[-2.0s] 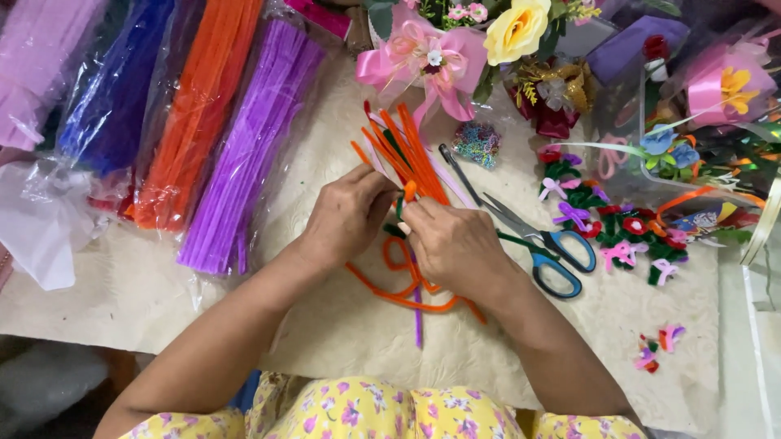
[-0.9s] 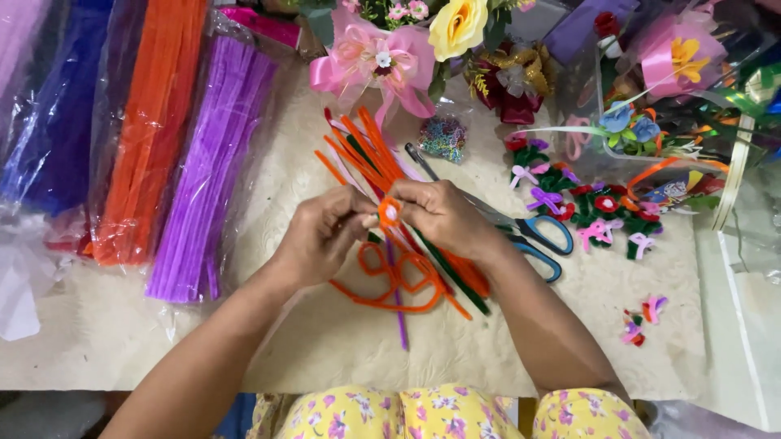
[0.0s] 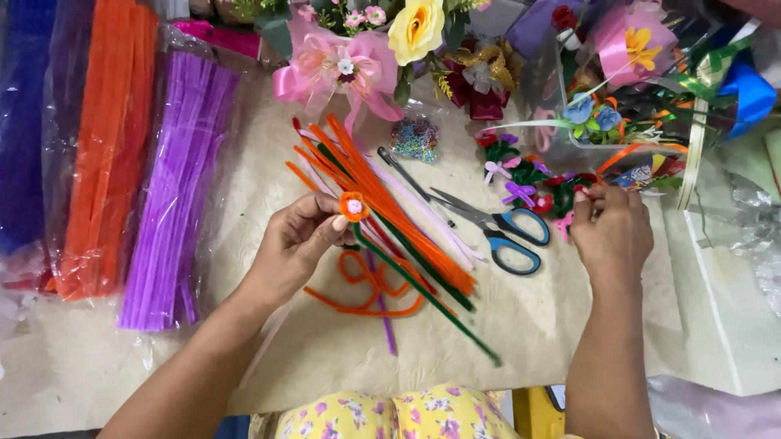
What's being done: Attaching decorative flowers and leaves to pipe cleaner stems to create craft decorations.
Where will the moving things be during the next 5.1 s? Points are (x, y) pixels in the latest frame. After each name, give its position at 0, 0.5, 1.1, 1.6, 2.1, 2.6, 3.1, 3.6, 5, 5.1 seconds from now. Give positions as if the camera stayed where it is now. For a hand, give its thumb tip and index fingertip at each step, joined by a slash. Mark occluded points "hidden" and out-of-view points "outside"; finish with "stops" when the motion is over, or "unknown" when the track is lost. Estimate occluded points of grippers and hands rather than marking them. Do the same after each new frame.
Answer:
mini bouquet keychain with red, purple and orange flowers: (552, 198) (552, 198) (568, 202) (595, 199) (577, 200) (571, 201) (488, 212) (452, 171) (448, 178) (430, 153)
mini bouquet with three red flowers and pink bow: (576, 199) (577, 203) (615, 210) (645, 210) (643, 205) (628, 203) (575, 202) (519, 220) (521, 143) (530, 141)
left hand: (342, 220)/(352, 215) (340, 212)/(346, 210) (344, 216)/(348, 213) (345, 215)/(349, 213) (347, 216)/(351, 215) (352, 215)/(353, 210) (490, 236)/(485, 159) (459, 182)/(455, 146) (439, 203)/(454, 128) (427, 176)/(438, 106)
right hand: (583, 198)/(594, 195) (567, 207)/(573, 191) (623, 213)/(621, 190) (658, 215)/(657, 194) (660, 204)/(652, 179) (642, 197)/(637, 173) (576, 180)/(558, 154) (521, 206)/(502, 180) (531, 134)/(527, 106) (544, 129)/(550, 101)

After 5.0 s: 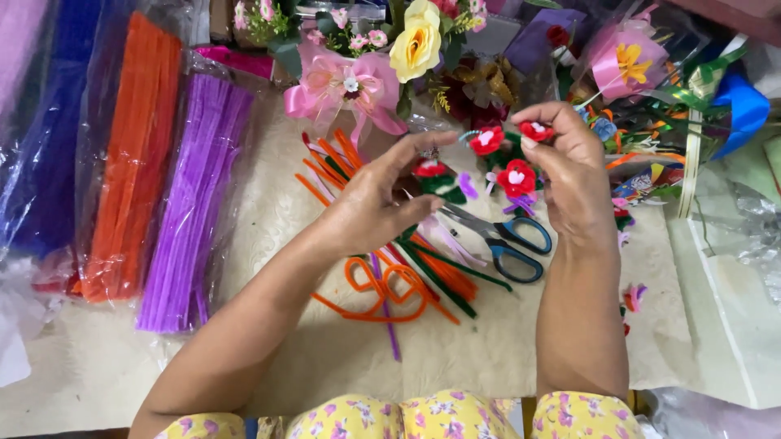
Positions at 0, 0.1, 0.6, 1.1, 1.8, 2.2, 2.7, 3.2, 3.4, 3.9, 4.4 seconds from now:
mini bouquet keychain with red, purple and orange flowers: (443, 183) (427, 161) (430, 148) (441, 160) (429, 149) (446, 159) (446, 164) (418, 186) (413, 193) stops
mini bouquet with three red flowers and pink bow: (512, 150) (520, 148) (571, 172) (585, 208) (587, 215) stops
left hand: (437, 208)/(449, 138) (426, 183)/(434, 117) (424, 170)/(430, 129) (425, 182)/(441, 144) (410, 167)/(415, 137) (431, 188)/(436, 144) (428, 176)/(435, 162) (403, 150)/(411, 140) (396, 151)/(408, 138) (399, 149)/(407, 116) (396, 150)/(402, 115)
right hand: (524, 143)/(520, 117) (537, 138)/(541, 112) (590, 178)/(603, 164) (595, 218)/(615, 188) (440, 179)/(439, 155) (430, 185)/(422, 170) (433, 190)/(425, 184) (421, 211)/(414, 206) (428, 210)/(421, 204) (427, 214)/(422, 207) (431, 213)/(416, 200)

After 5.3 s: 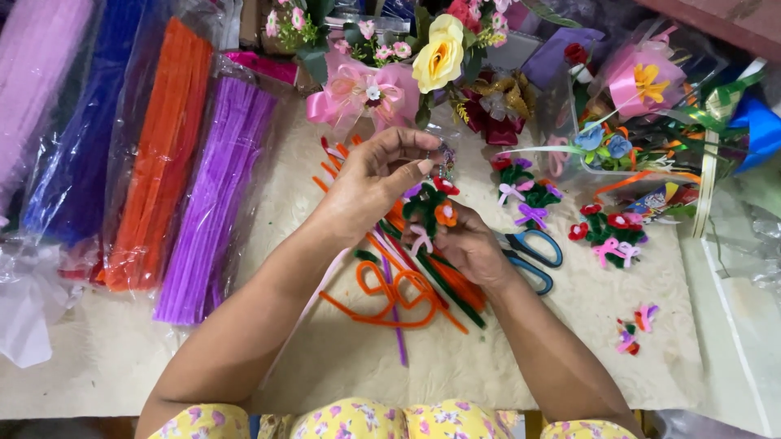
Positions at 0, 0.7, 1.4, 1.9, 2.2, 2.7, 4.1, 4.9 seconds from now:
mini bouquet keychain with red, purple and orange flowers: (430, 205) (421, 217) (427, 220) (447, 209) (446, 200) (451, 199) (587, 218) (579, 227)
left hand: (432, 163)/(438, 139) (423, 173)/(431, 144) (422, 175)/(425, 152) (419, 170)/(421, 151) (414, 202)/(409, 186) (367, 219)/(356, 205) (382, 221)/(380, 219) (373, 215)/(377, 210)
right hand: (423, 241)/(424, 220) (438, 245)/(418, 196) (447, 214)/(425, 181) (472, 196)/(445, 162) (468, 194)/(454, 161) (472, 194)/(461, 160) (599, 198)/(601, 191) (393, 221)/(386, 221)

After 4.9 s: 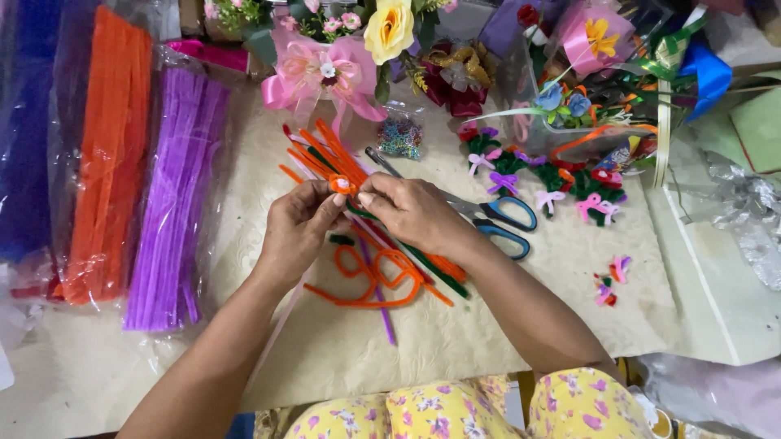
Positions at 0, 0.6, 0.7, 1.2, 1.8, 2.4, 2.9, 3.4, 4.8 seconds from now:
orange pipe cleaner flower with green and pink stems: (342, 185) (380, 113) (393, 109) (390, 89) (385, 97) (442, 185) (395, 85) (434, 178) (380, 117)
left hand: (345, 196)/(348, 191) (365, 127)/(374, 114) (379, 119)/(387, 101) (373, 103)/(380, 93) (372, 117)/(370, 115) (409, 176)/(415, 176) (365, 111)/(371, 102) (399, 173)/(397, 173) (389, 143)/(379, 133)
right hand: (364, 198)/(357, 201) (398, 140)/(389, 139) (407, 138)/(400, 137) (396, 129)/(396, 146) (416, 140)/(419, 136) (432, 138)/(433, 152) (393, 118)/(394, 134) (423, 141)/(432, 164) (394, 130)/(403, 161)

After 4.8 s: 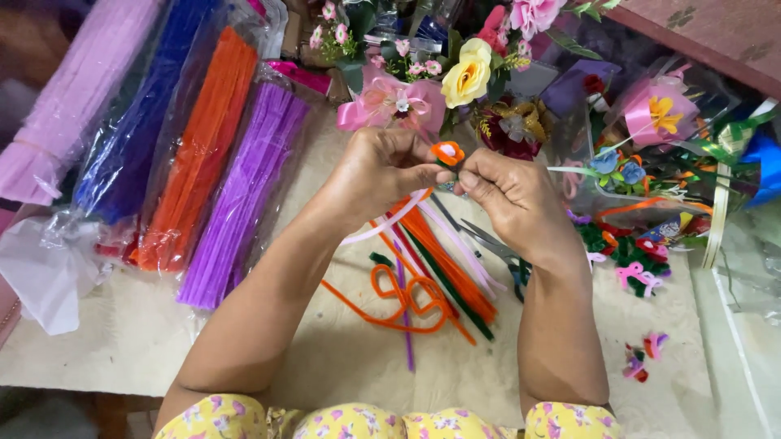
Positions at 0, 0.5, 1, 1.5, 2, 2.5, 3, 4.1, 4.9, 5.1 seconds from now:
orange pipe cleaner flower with green and pink stems: (448, 154) (434, 139) (418, 172) (403, 214) (400, 211) (404, 210) (404, 210) (407, 206) (420, 201) (415, 202)
small green pipe cleaner leaf: (381, 260) (381, 260) (381, 260) (381, 260) (381, 260) (381, 260) (381, 260) (399, 226) (409, 219) (405, 216)
left hand: (451, 178)/(442, 167) (465, 168)/(443, 167) (419, 188)/(424, 192) (408, 229)/(407, 228) (403, 226)/(404, 227) (405, 225)/(409, 220) (403, 223)/(403, 217) (390, 224)/(396, 219) (409, 228)/(415, 216) (410, 226)/(414, 217)
right hand: (460, 168)/(463, 196) (457, 161)/(444, 186) (438, 193)/(434, 211) (419, 229)/(410, 243) (412, 227)/(406, 244) (418, 228)/(409, 242) (413, 226)/(407, 237) (404, 231)/(398, 230) (414, 231)/(418, 233) (413, 232)/(413, 234)

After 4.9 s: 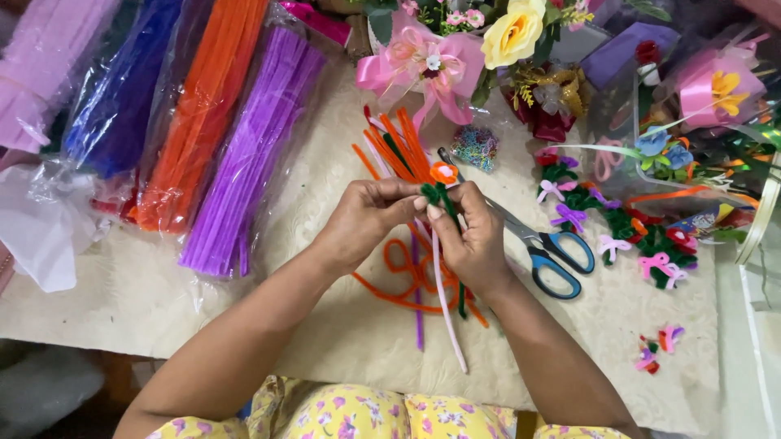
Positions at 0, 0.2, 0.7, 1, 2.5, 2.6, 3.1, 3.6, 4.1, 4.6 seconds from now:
orange pipe cleaner flower with green and pink stems: (444, 174) (439, 175) (442, 177) (454, 160) (452, 155) (450, 156) (443, 170) (438, 176) (445, 173) (453, 175)
small green pipe cleaner leaf: (430, 193) (426, 189) (421, 187) (424, 188) (422, 196) (420, 194) (411, 175) (430, 187) stops
left hand: (429, 203)/(435, 190) (431, 201)/(435, 191) (425, 196)/(432, 187) (420, 197)/(432, 191) (419, 204)/(425, 197) (420, 206)/(423, 198) (408, 187)/(410, 182) (424, 195)/(426, 176) (428, 200)/(425, 171) (432, 209)/(424, 179)
right hand: (435, 207)/(439, 210) (433, 208)/(433, 210) (434, 208)/(438, 213) (448, 194)/(447, 200) (439, 197)/(437, 195) (436, 200)/(435, 197) (441, 199)/(431, 223) (433, 200)/(428, 227) (450, 193)/(442, 211) (457, 191)/(448, 204)

